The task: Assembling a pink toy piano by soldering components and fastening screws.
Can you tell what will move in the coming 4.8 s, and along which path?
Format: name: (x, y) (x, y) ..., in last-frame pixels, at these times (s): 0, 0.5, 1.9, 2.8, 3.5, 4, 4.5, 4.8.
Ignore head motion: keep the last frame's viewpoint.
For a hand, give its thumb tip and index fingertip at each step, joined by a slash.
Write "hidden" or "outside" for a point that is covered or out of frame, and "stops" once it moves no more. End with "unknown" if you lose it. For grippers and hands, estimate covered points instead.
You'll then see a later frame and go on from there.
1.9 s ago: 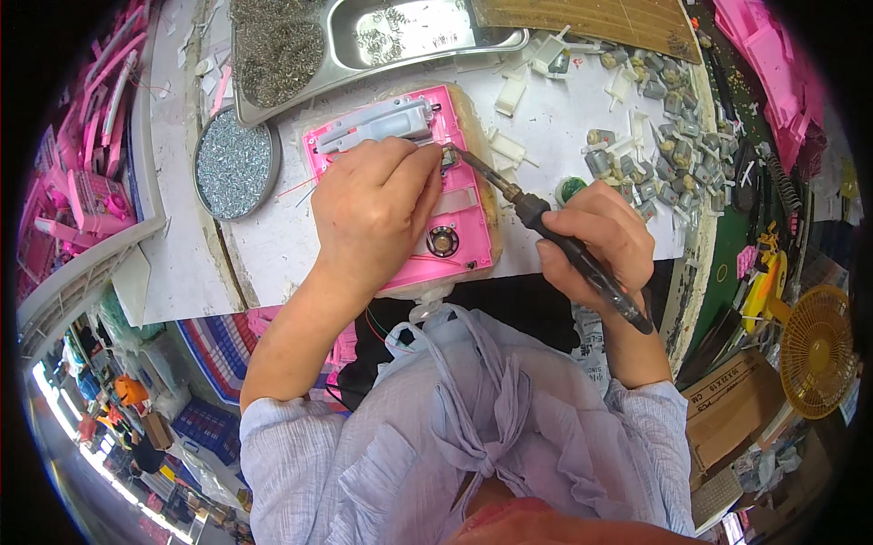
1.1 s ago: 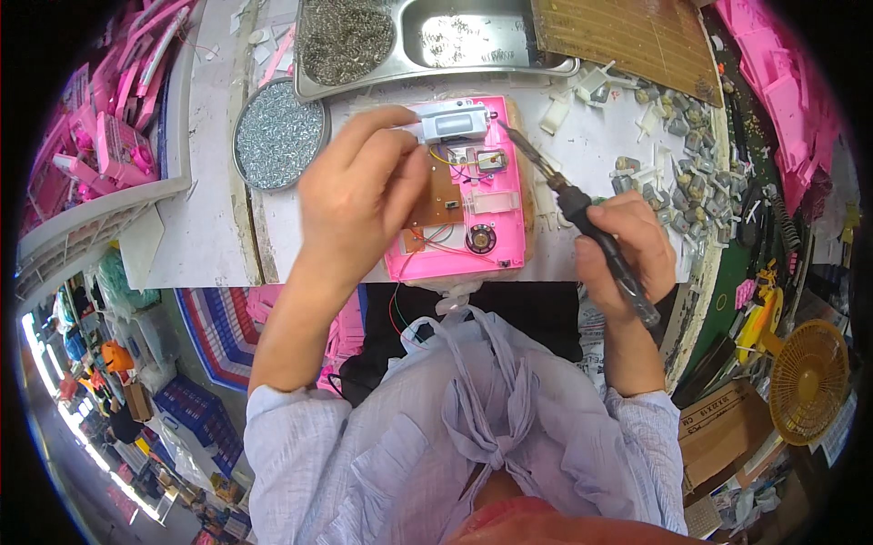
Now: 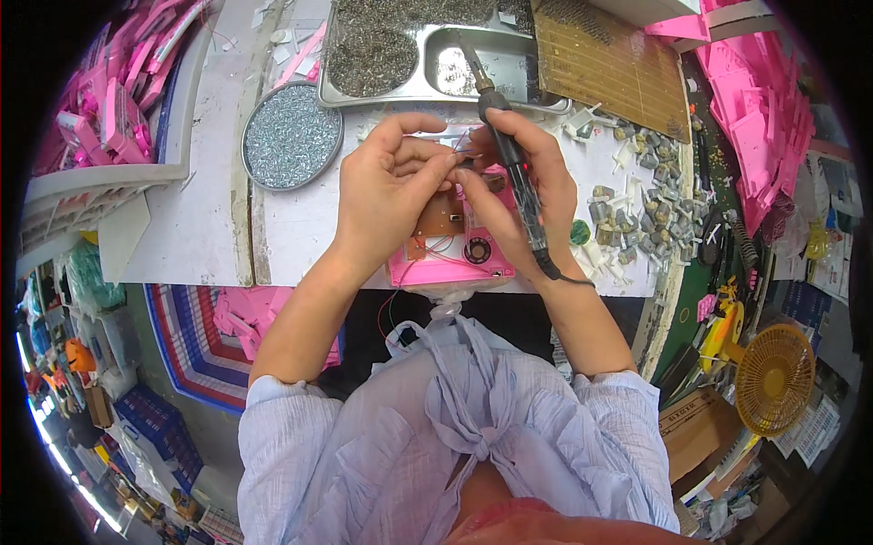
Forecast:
black soldering iron: (507, 147) (512, 136) (508, 159) (535, 237) (542, 239) (541, 236) (537, 231) (535, 230)
left hand: (446, 154)/(449, 139) (455, 163)/(456, 159) (444, 175)/(443, 173) (443, 170)/(436, 165) stops
right hand: (464, 172)/(487, 115) (471, 156)/(488, 106) (470, 174)/(485, 129) (515, 237)/(528, 215) (523, 237)/(523, 226) (523, 233)/(523, 219) (522, 224)/(517, 210) (522, 224)/(517, 211)

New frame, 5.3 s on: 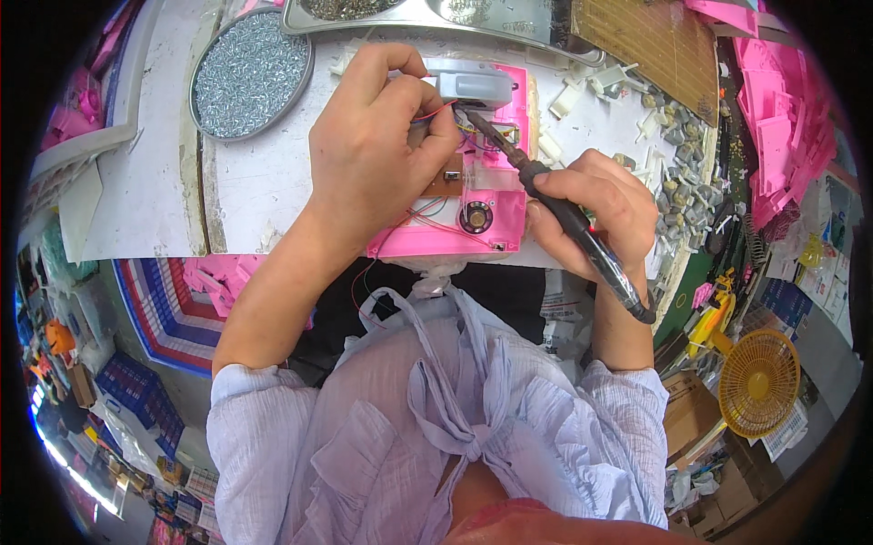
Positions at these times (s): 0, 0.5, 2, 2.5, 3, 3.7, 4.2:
black soldering iron: (557, 203) (591, 225) (593, 204) (590, 192) (641, 272) (610, 269) (621, 270)
left hand: (444, 113)/(431, 105) (441, 114)/(429, 105) (461, 166)/(465, 156) (462, 175)/(468, 164) (452, 196)/(456, 185) (456, 202)/(459, 190) (456, 202)/(457, 190)
right hand: (532, 193)/(542, 175) (553, 212)/(576, 192) (498, 200)/(529, 146) (497, 169)/(534, 129) (599, 254)/(618, 226) (558, 253)/(563, 235) (577, 256)/(585, 234)

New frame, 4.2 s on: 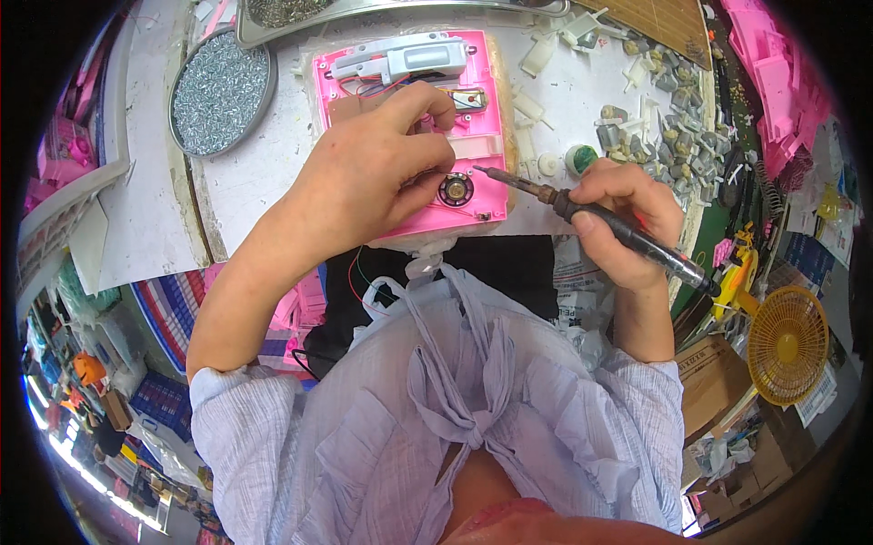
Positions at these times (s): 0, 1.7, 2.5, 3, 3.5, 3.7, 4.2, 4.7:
black soldering iron: (593, 219) (621, 223) (762, 343) (774, 293) (780, 222) stops
left hand: (437, 177)/(435, 165) (424, 179)/(436, 160) (415, 115)/(431, 87) (407, 117)/(418, 89) (400, 128)/(412, 102) (429, 120)/(444, 88) (439, 108)/(449, 84) (437, 98)/(452, 79)
right hand: (569, 217)/(575, 193) (607, 217)/(614, 190) (775, 307)/(777, 305) (765, 225)/(756, 212) (472, 102)/(505, 99) (480, 98)/(509, 98) (490, 133)/(496, 123) (472, 102)/(489, 98)

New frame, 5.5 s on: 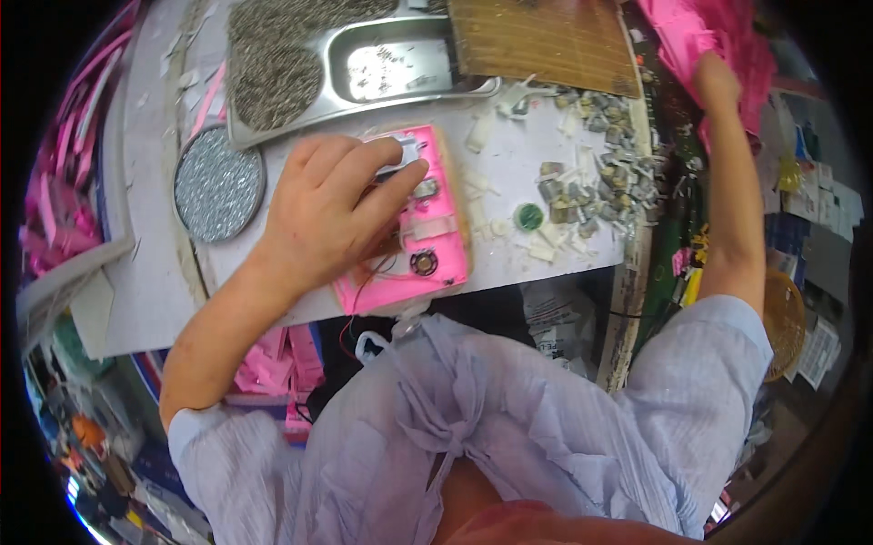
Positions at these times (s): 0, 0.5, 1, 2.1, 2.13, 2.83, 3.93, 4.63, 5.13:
pink plastic back cover: hidden hidden (749, 55) (400, 208) (401, 208) (391, 210) (392, 209) (387, 220) (387, 220)
left hand: (389, 205)/(417, 170) (446, 231)/(428, 172) (440, 234)/(429, 176) (376, 235)/(316, 166) (378, 236)/(319, 165) (360, 270)/(321, 215) (271, 250)/(264, 224) (231, 199)/(228, 203) (325, 182)/(312, 188)
right hand: (701, 61)/(703, 60) (713, 58)/(714, 58) (776, 55)/(780, 55) (464, 246)/(481, 182) (464, 245)/(478, 184) (448, 249)/(428, 193) (382, 300)/(321, 252) (230, 151)/(235, 138) (443, 117)/(443, 109)

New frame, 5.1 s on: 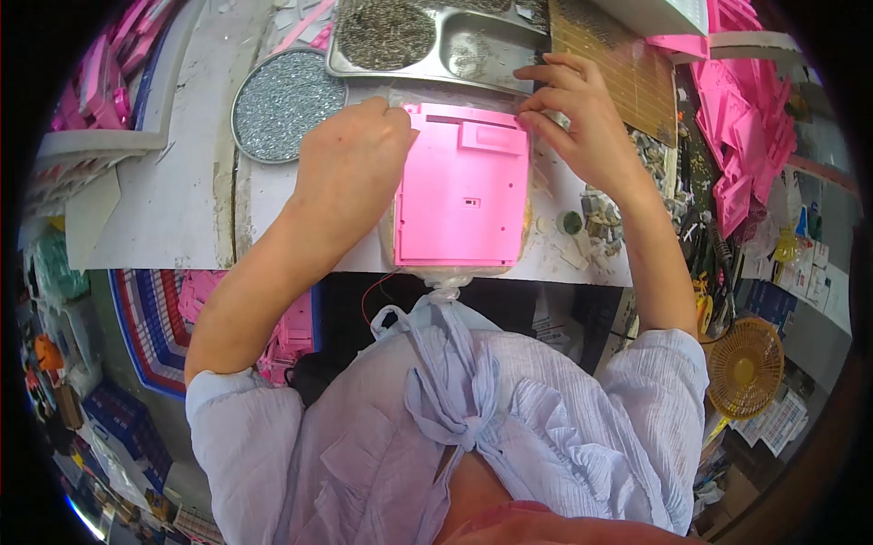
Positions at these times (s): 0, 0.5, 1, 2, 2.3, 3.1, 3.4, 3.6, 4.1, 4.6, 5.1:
gray electric screwdriver: outside outside hidden hidden hidden hidden hidden hidden hidden (718, 234) (697, 319)
left hand: (410, 136)/(394, 137) (403, 142)/(397, 138) (283, 113)/(272, 115) (496, 229)/(491, 225) (490, 238)/(492, 229) (297, 125)/(283, 113) (295, 123)/(283, 111) (295, 122)/(283, 110) (295, 97)/(282, 101) (410, 216)/(411, 202) (472, 273)/(476, 261)
right hand: (528, 117)/(528, 110) (448, 66)/(439, 54) (301, 53)/(301, 47) (531, 197)/(527, 178) (527, 198)/(518, 171) (515, 195)/(517, 184) (512, 192)/(520, 185) (508, 189)/(519, 180) unknown

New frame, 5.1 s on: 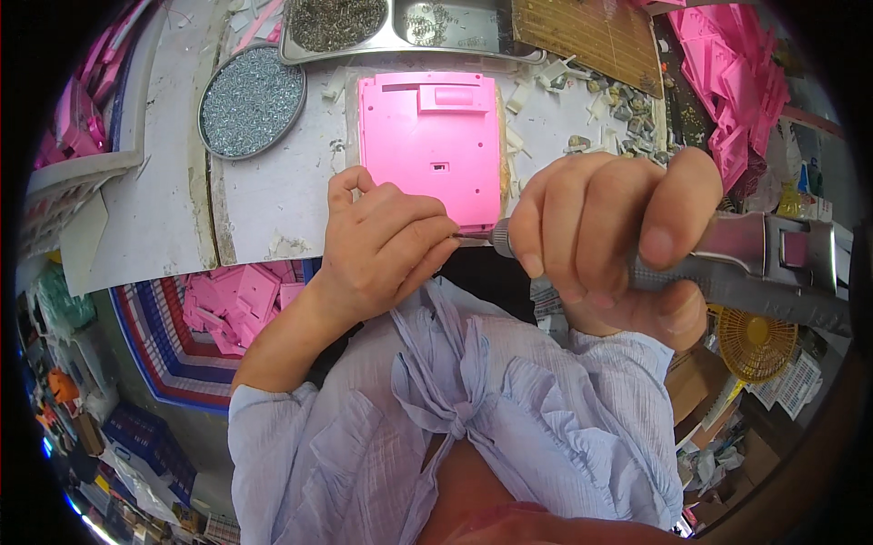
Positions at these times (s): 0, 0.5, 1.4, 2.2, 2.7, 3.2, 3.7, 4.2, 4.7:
gray electric screwdriver: (696, 262) (680, 249) (616, 258) (634, 22) (645, 41) (591, 51) (451, 17) outside (457, 4)
left hand: (447, 241)/(446, 227) (431, 206)/(414, 199) (441, 197)/(417, 196) (440, 204)/(418, 204) (444, 208)/(426, 199) (418, 176)/(411, 162) (391, 166)/(374, 150) (260, 105)/(251, 109) (314, 129)/(298, 136)
right hand: (691, 336)/(663, 248) (634, 284)/(604, 207) (498, 240)/(524, 218) (545, 25)/(551, 39) (558, 42)/(509, 8) (620, 149)/(510, 65) (467, 85)/(397, 42) (361, 8)/(362, 6) (341, 70)/(373, 58)

